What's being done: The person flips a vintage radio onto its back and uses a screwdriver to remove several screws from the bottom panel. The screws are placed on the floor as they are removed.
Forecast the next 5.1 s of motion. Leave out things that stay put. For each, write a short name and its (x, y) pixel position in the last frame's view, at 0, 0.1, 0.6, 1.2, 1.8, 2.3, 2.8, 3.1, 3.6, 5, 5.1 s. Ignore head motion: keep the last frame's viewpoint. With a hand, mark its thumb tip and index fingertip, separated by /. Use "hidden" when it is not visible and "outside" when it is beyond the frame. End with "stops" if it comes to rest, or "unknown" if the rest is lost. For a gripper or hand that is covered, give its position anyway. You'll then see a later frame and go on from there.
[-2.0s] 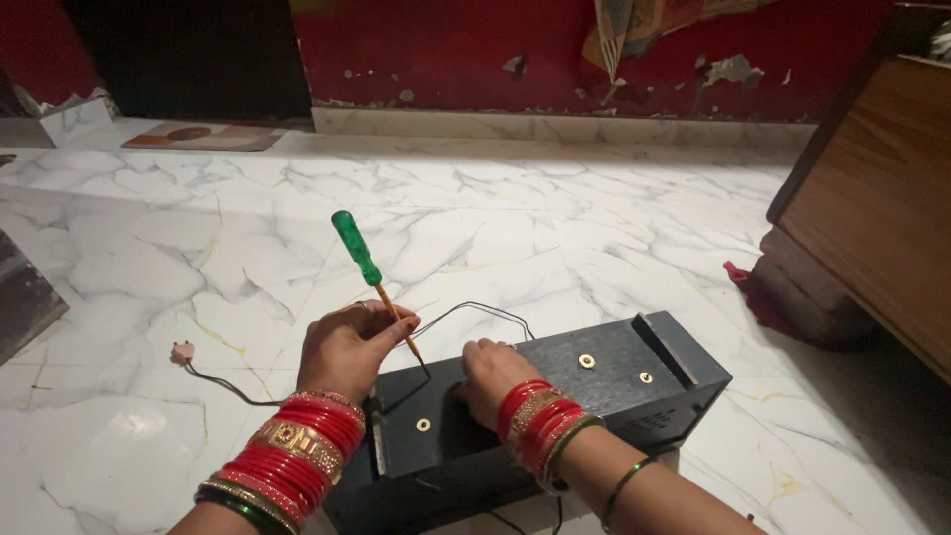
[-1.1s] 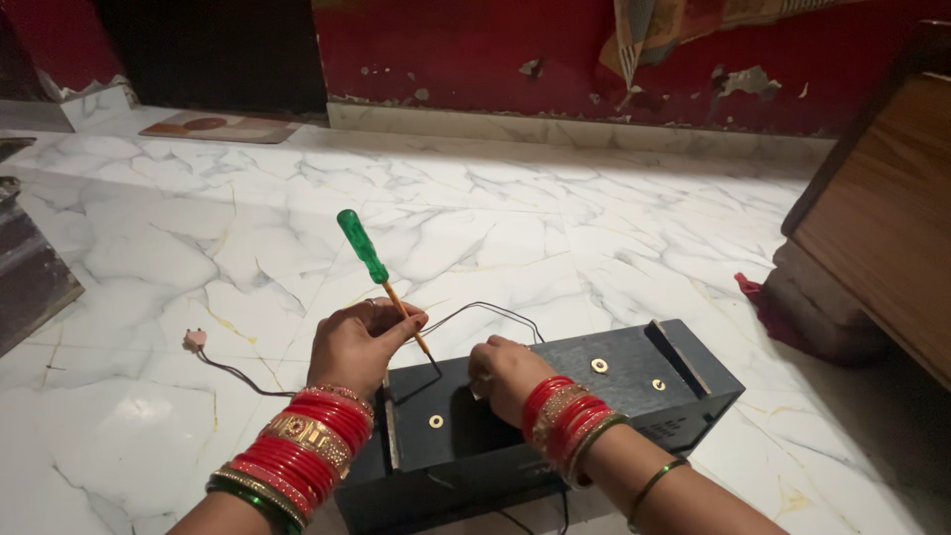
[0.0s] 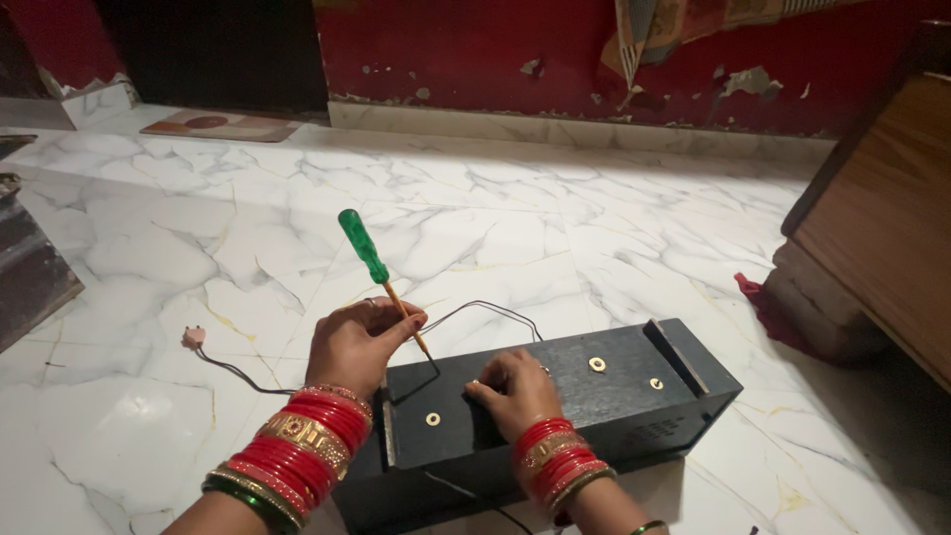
green-handled screwdriver: (388, 287) (386, 286) (381, 286) (378, 290) (432, 281) (496, 300) (492, 324) (509, 330) (510, 331) (644, 323) (663, 320)
round metal socket fitting: (472, 389) (472, 389) (477, 389) (493, 393) hidden hidden hidden hidden outside hidden hidden
left hand: (418, 321)/(415, 318) (418, 322)/(414, 318) (412, 319)/(411, 317) (412, 321)/(408, 319) (474, 314)/(470, 313) (535, 342)/(538, 340) (525, 368)/(529, 365) (541, 374)/(543, 371) (545, 377)/(545, 373) (595, 347)/(595, 350) (591, 343)/(592, 345)
right hand: (471, 390)/(490, 387) (472, 385)/(483, 383) (475, 380)/(478, 379) (469, 399)/(476, 384) (595, 348)/(584, 345) (753, 463)/(736, 444) outside outside outside (664, 296)/(689, 279) (656, 331)/(700, 329)

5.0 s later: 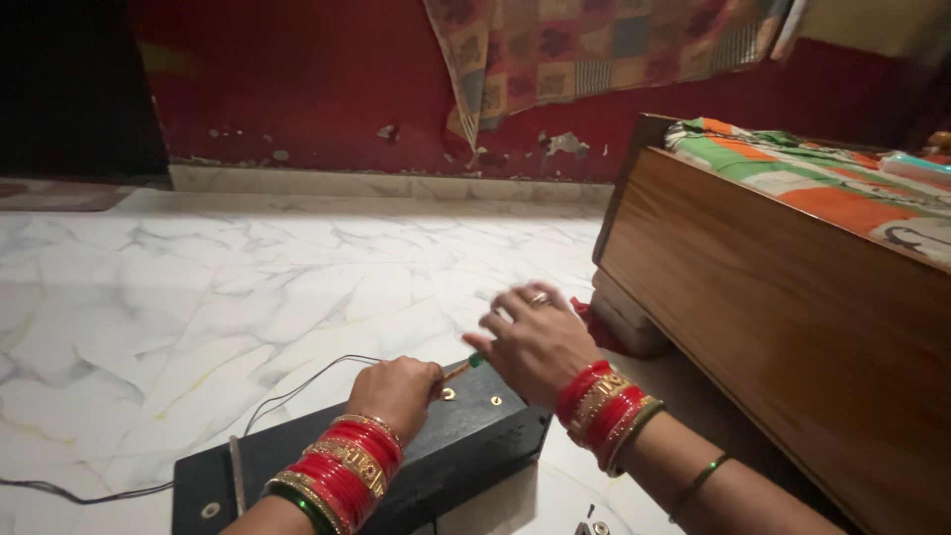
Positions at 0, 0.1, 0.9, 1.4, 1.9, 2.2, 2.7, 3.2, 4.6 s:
green-handled screwdriver: (468, 364) (481, 360) (519, 368) (514, 368) (518, 365) (517, 368) (516, 368) (518, 371) (505, 367)
left hand: (429, 392)/(431, 394) (428, 388)/(430, 390) (433, 453)/(404, 394) (422, 454)/(401, 402) (407, 442)/(400, 403) stops
right hand: (465, 343)/(485, 326) (471, 371)/(507, 363) (520, 367)/(538, 370) (523, 369)/(529, 367) (527, 375)/(527, 368) (528, 378)/(525, 367) (527, 377)/(527, 370) (532, 382)/(528, 373) (513, 367)/(524, 362)

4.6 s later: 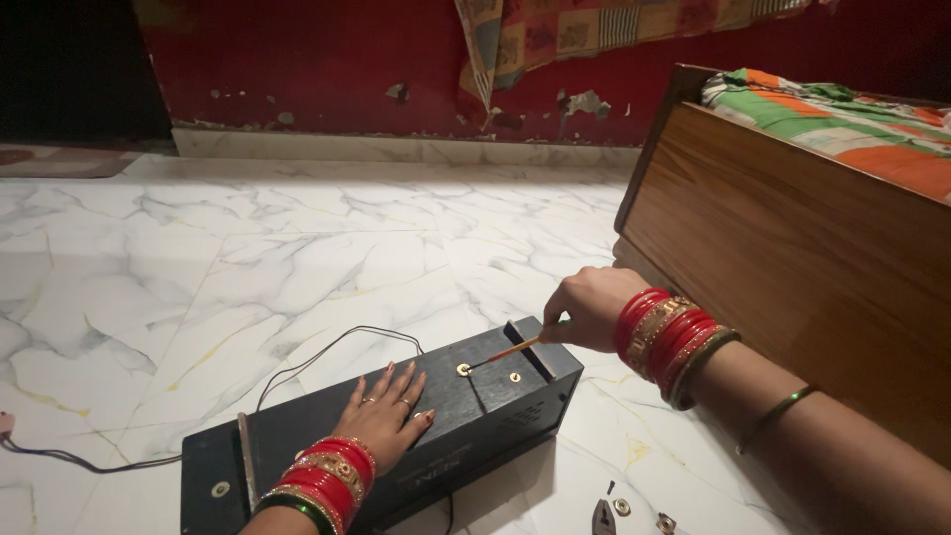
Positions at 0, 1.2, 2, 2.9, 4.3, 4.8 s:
green-handled screwdriver: (538, 339) (514, 323) (507, 322) (504, 327) (501, 321) (511, 326)
left hand: (430, 416)/(419, 376) (429, 418)/(420, 377) (486, 346)/(504, 328) (491, 346)/(504, 335) (496, 339)/(498, 329) (500, 341)/(505, 334)
right hand: (548, 339)/(558, 333) (528, 317)/(532, 320) (518, 319)/(516, 309) (510, 332)/(560, 302) (503, 313)/(503, 288) (538, 301)/(536, 294)

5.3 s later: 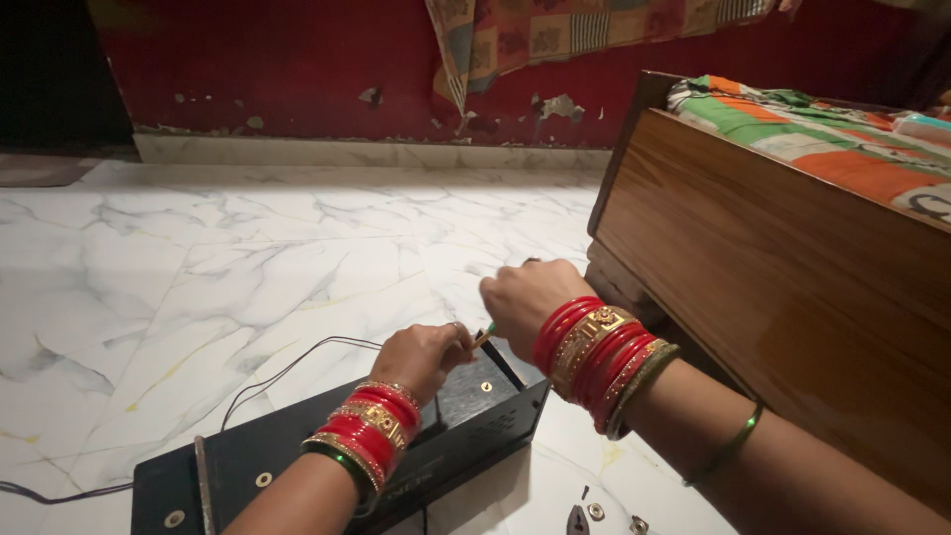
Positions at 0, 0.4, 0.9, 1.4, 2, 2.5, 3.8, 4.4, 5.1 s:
green-handled screwdriver: (481, 337) (476, 339) (477, 333) (476, 333) (474, 335) (419, 312) (327, 356) (329, 362) (332, 363)
left hand: (466, 357)/(467, 352) (470, 354)/(468, 350) (472, 347)/(469, 346) (476, 346)/(473, 334) (470, 348)/(467, 342) (423, 332)/(411, 333) (324, 380)/(334, 396) stops
right hand: (511, 319)/(515, 308) (474, 315)/(524, 326) (489, 320)/(487, 298) (490, 317)/(489, 299) (500, 320)/(481, 296) (447, 315)/(476, 267) (430, 377)/(436, 373) (430, 377)/(442, 379) (427, 378)/(446, 373)

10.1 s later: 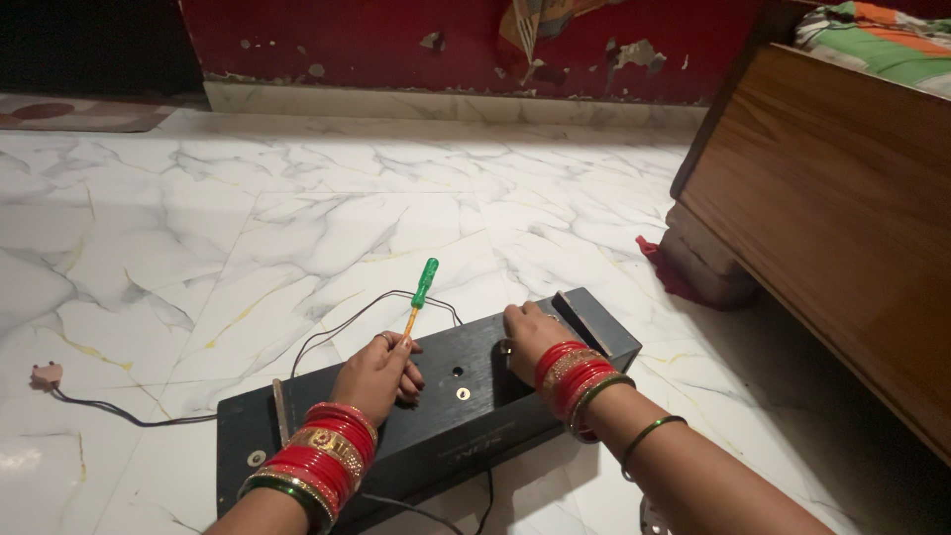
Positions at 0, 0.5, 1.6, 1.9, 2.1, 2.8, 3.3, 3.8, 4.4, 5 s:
green-handled screwdriver: (412, 317) (414, 316) (432, 319) (425, 330) (430, 335) (429, 335) (427, 340) (433, 341) stops
round metal socket fitting: (505, 348) (503, 347) hidden hidden hidden (680, 473) (680, 473) hidden hidden hidden
left hand: (403, 340)/(415, 355) (406, 341)/(418, 354) (424, 345)/(434, 353) (419, 354)/(428, 368) (423, 357)/(432, 370) (418, 360)/(427, 375) (419, 362)/(427, 378) (422, 362)/(431, 376) stops
right hand: (512, 345)/(514, 328) (511, 348)/(507, 337) (652, 428)/(650, 424) (684, 468)/(685, 463) (681, 481)/(683, 472) (708, 477)/(702, 459) (713, 474)/(700, 461) (668, 472)/(655, 468) (685, 494)/(674, 480) (670, 491)/(663, 486)

